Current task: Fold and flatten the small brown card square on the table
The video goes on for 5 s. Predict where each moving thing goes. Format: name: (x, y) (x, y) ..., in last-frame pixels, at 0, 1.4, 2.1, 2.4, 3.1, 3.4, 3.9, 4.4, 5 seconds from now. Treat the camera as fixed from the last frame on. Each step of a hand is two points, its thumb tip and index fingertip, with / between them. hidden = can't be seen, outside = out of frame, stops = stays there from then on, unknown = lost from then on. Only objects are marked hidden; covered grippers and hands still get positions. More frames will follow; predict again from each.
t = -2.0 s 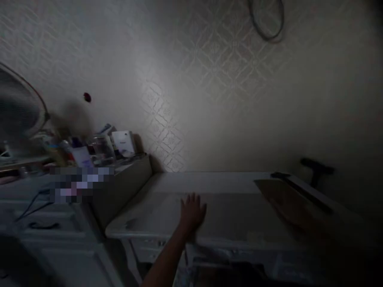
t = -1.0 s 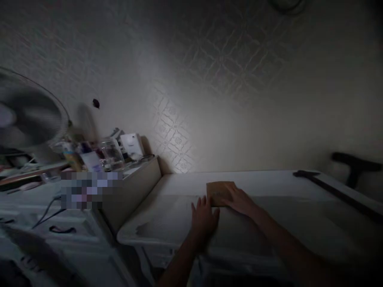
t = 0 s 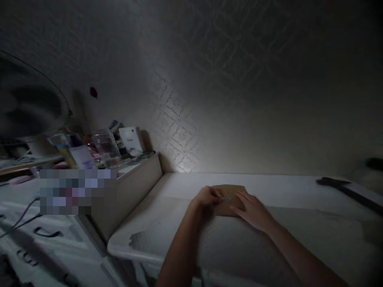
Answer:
left hand: (220, 202)/(222, 201) (196, 185)/(195, 183) (196, 188)/(195, 187) (196, 188)/(194, 187) (221, 198)/(221, 196) (221, 199)/(222, 201) (213, 190)/(213, 189) (192, 188)/(193, 187) (221, 198)/(223, 195)

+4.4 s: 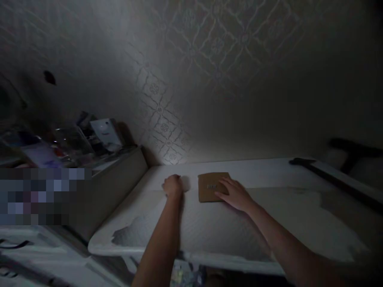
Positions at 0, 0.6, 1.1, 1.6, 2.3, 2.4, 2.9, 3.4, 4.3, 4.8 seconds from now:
left hand: (178, 180)/(179, 178) (206, 186)/(208, 183) (206, 184)/(207, 186) (181, 180)/(182, 179) (211, 189)/(213, 187) (209, 188)/(212, 188) (208, 184)/(209, 186) (181, 180)/(181, 178) (211, 187)/(215, 186) (188, 179)/(190, 177)

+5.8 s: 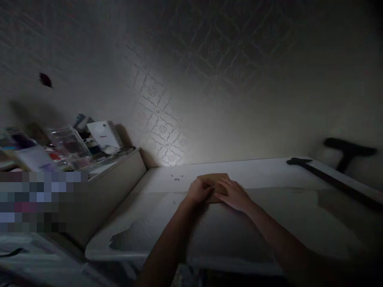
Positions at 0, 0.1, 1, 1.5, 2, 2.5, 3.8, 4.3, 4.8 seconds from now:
brown card square: (213, 187) (213, 187) (213, 188) (213, 189) (213, 187) (213, 187) (214, 194) (165, 205) (137, 198)
black claw hammer: (329, 180) (329, 180) (329, 180) (329, 180) (329, 180) (329, 180) (329, 180) (322, 176) (310, 172)
left hand: (213, 189)/(215, 188) (213, 188)/(214, 188) (182, 180)/(183, 180) (186, 178)/(187, 175) (213, 189)/(216, 189) (200, 181)/(200, 182) (241, 202)/(225, 188) (185, 205)/(179, 197) (151, 201)/(150, 195)
right hand: (215, 194)/(217, 183) (215, 194)/(216, 183) (216, 194)/(218, 183) (215, 194)/(217, 183) (216, 194)/(217, 182) (215, 194)/(217, 183) (286, 186)/(284, 178) (334, 189)/(331, 187) (314, 177)/(315, 171)

